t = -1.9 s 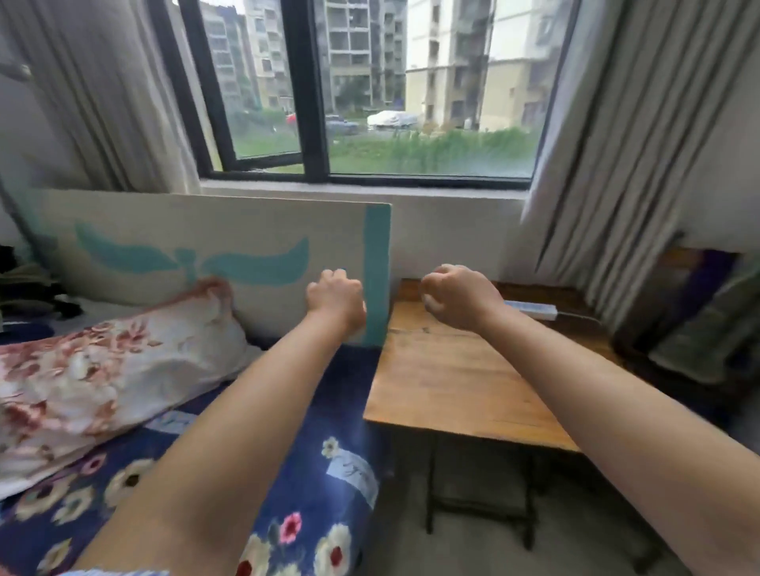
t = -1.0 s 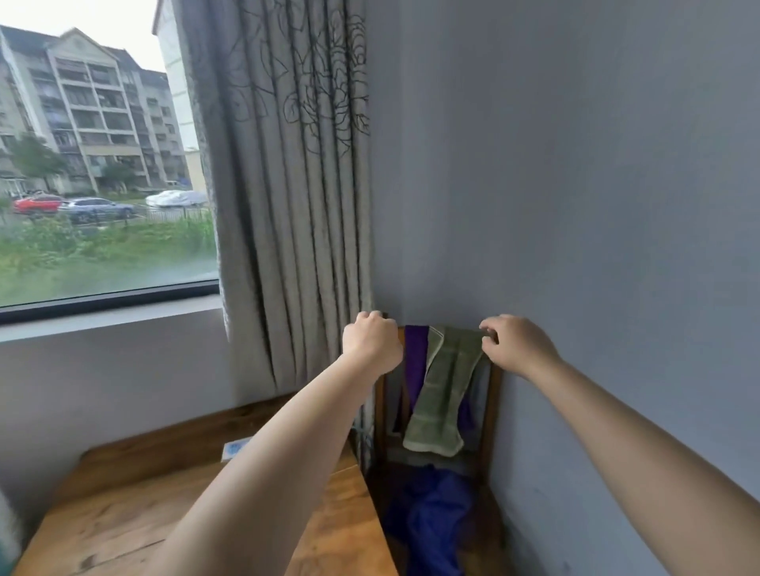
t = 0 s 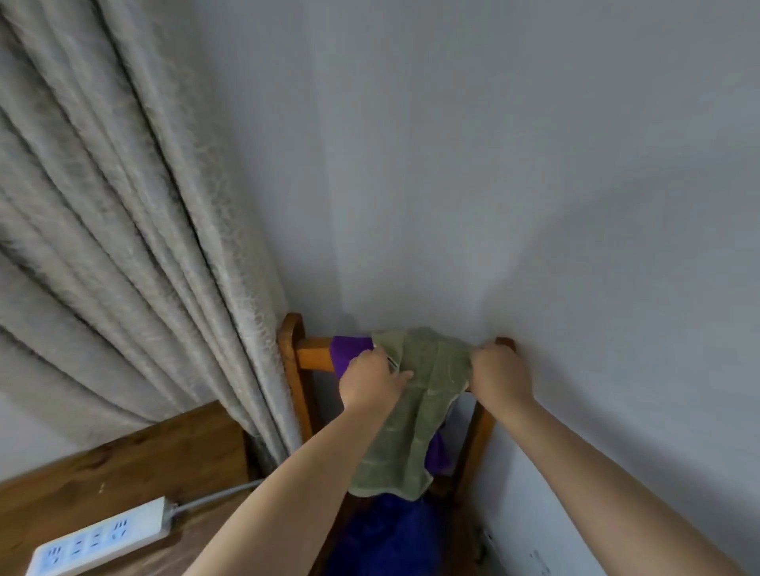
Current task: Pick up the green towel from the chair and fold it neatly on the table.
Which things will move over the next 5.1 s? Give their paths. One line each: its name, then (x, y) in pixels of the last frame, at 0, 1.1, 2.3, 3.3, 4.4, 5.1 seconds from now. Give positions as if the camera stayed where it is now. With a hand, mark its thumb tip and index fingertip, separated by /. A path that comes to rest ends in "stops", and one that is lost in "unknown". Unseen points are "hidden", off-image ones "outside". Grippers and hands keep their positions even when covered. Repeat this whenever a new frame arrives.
green towel: (416, 404) (304, 370) outside outside outside outside
left hand: (409, 367)/(385, 363) outside unknown
right hand: (481, 361)/(472, 372) (256, 257)/(266, 268) outside outside outside outside

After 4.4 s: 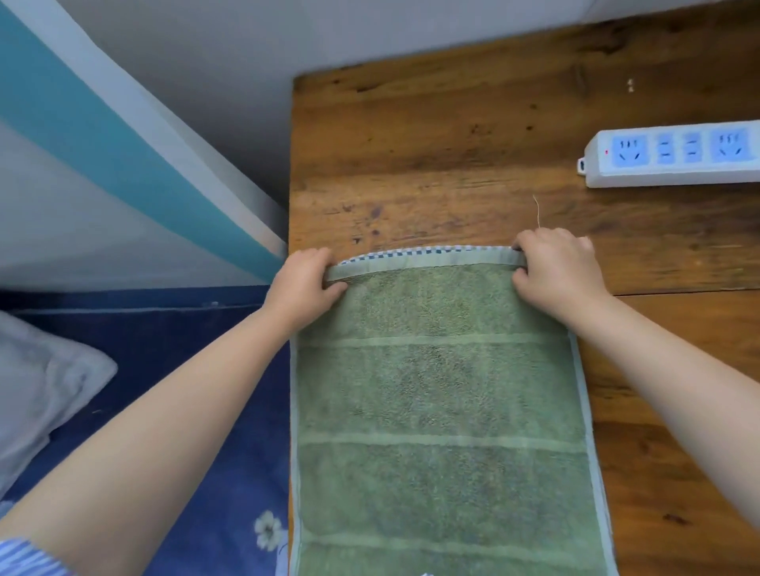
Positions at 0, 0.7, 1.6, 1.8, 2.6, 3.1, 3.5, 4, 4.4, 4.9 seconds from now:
green towel: (439, 422) (434, 428) (434, 423) (431, 421) (436, 416) (435, 413) (461, 364) (498, 334) (425, 461) (429, 430)
left hand: (345, 278)/(332, 273) (344, 306)/(337, 315) (316, 261)/(305, 281) (310, 263)/(306, 275) (307, 278)/(311, 276) (252, 240)/(267, 245) (168, 148)/(189, 152) outside (253, 545)/(281, 521) outside/(358, 564)
right hand: (525, 261)/(523, 248) (540, 270)/(535, 272) (550, 262)/(554, 253) (554, 256)/(550, 252) (553, 253)/(550, 257) (600, 212)/(600, 216) outside/(702, 69) unknown

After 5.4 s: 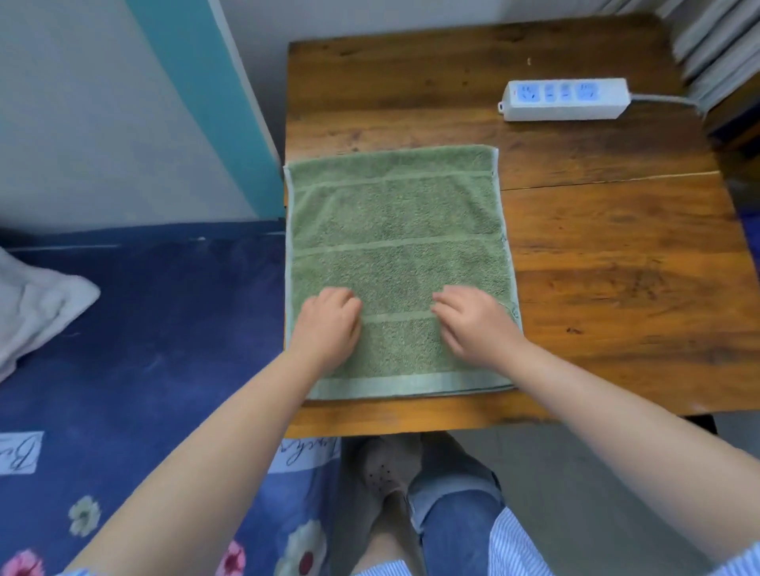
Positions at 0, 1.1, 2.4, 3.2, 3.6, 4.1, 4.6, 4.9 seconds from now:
green towel: (398, 271) (405, 272) (403, 257) (418, 300) (425, 342) (433, 323) (435, 321) (432, 317)
left hand: (358, 308)/(356, 298) (347, 184)/(333, 152) (372, 334)/(368, 329) (314, 335)/(312, 345) (323, 287)/(324, 294) (350, 233)/(354, 231) (346, 247)/(325, 228) (370, 331)/(363, 303)
right hand: (455, 336)/(448, 322) (465, 174)/(475, 143) (460, 385)/(471, 326) (528, 346)/(521, 347) (533, 337)/(533, 339) (543, 278)/(541, 286) (530, 302)/(568, 291) (444, 351)/(456, 312)

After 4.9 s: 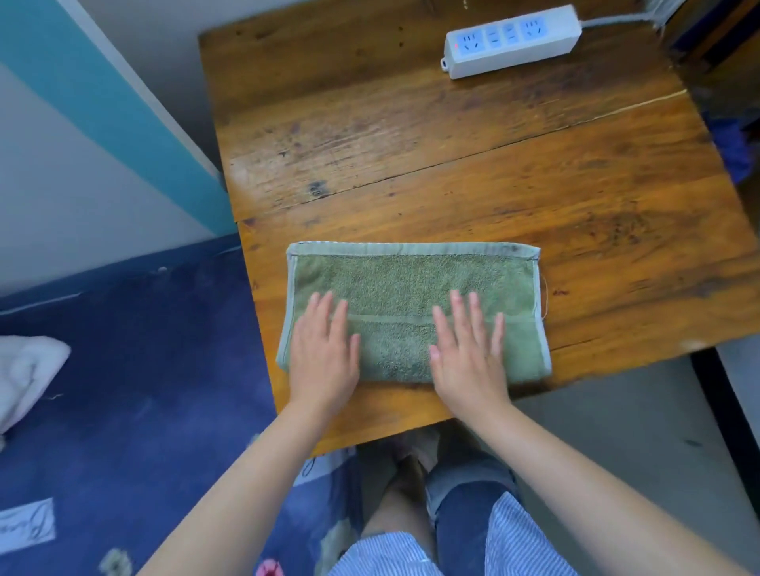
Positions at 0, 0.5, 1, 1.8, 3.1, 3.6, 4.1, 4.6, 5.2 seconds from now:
green towel: (412, 311) (413, 316) (411, 318) (400, 303) (336, 324) (337, 329) (335, 328) (330, 328) (338, 345)
left hand: (351, 340)/(338, 312) (316, 341)/(301, 310) (300, 350)/(285, 341) (396, 310)/(363, 279) (310, 324)/(296, 334) (284, 321)/(267, 314) (301, 348)/(285, 317) (341, 391)/(323, 342) (325, 455)/(328, 414)
right hand: (431, 345)/(436, 302) (487, 359)/(503, 327) (512, 343)/(528, 303) (496, 288)/(504, 285) (403, 397)/(373, 365) (410, 380)/(382, 366) (424, 399)/(374, 371) (397, 383)/(384, 369) (405, 367)/(374, 356)

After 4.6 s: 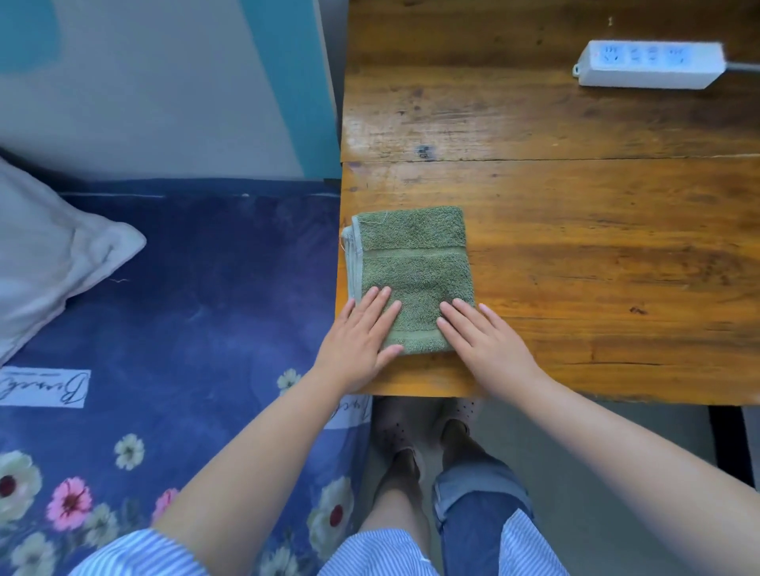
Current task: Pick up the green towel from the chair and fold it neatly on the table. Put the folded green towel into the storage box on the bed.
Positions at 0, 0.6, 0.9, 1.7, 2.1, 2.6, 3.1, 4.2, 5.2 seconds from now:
green towel: (410, 279) (422, 292) (375, 344) outside outside outside outside outside outside
left hand: (402, 341)/(397, 293) (378, 392)/(392, 354) (335, 395)/(323, 346) outside unknown
right hand: (466, 344)/(448, 333) (482, 329)/(450, 313) (441, 357)/(390, 318) outside outside outside outside outside outside

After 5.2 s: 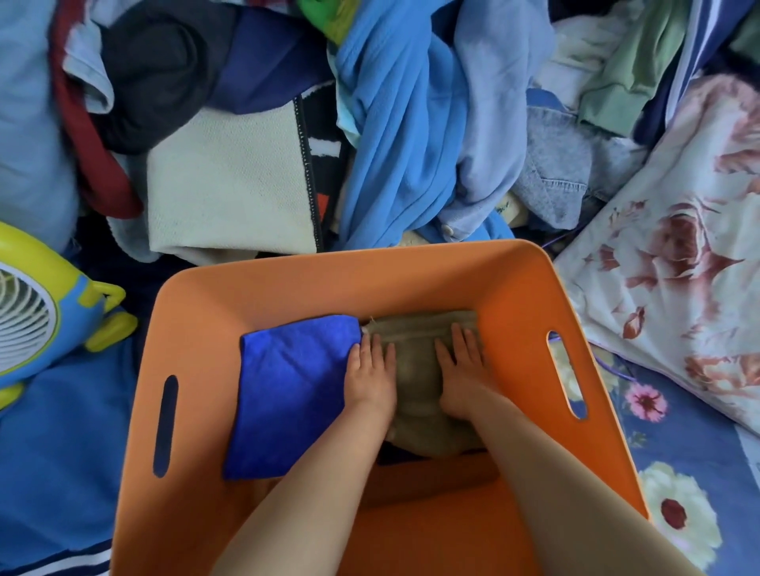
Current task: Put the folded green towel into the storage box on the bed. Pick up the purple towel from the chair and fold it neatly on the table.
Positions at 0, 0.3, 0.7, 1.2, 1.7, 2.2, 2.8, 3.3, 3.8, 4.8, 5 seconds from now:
green towel: (422, 380) (429, 378) (450, 418) (450, 418) (450, 418) hidden hidden hidden hidden hidden hidden
left hand: (382, 385)/(387, 331) (392, 401)/(404, 375) (409, 456)/(416, 418) unknown
right hand: (445, 387)/(438, 332) (456, 399)/(444, 365) (545, 492)/(506, 429) unknown

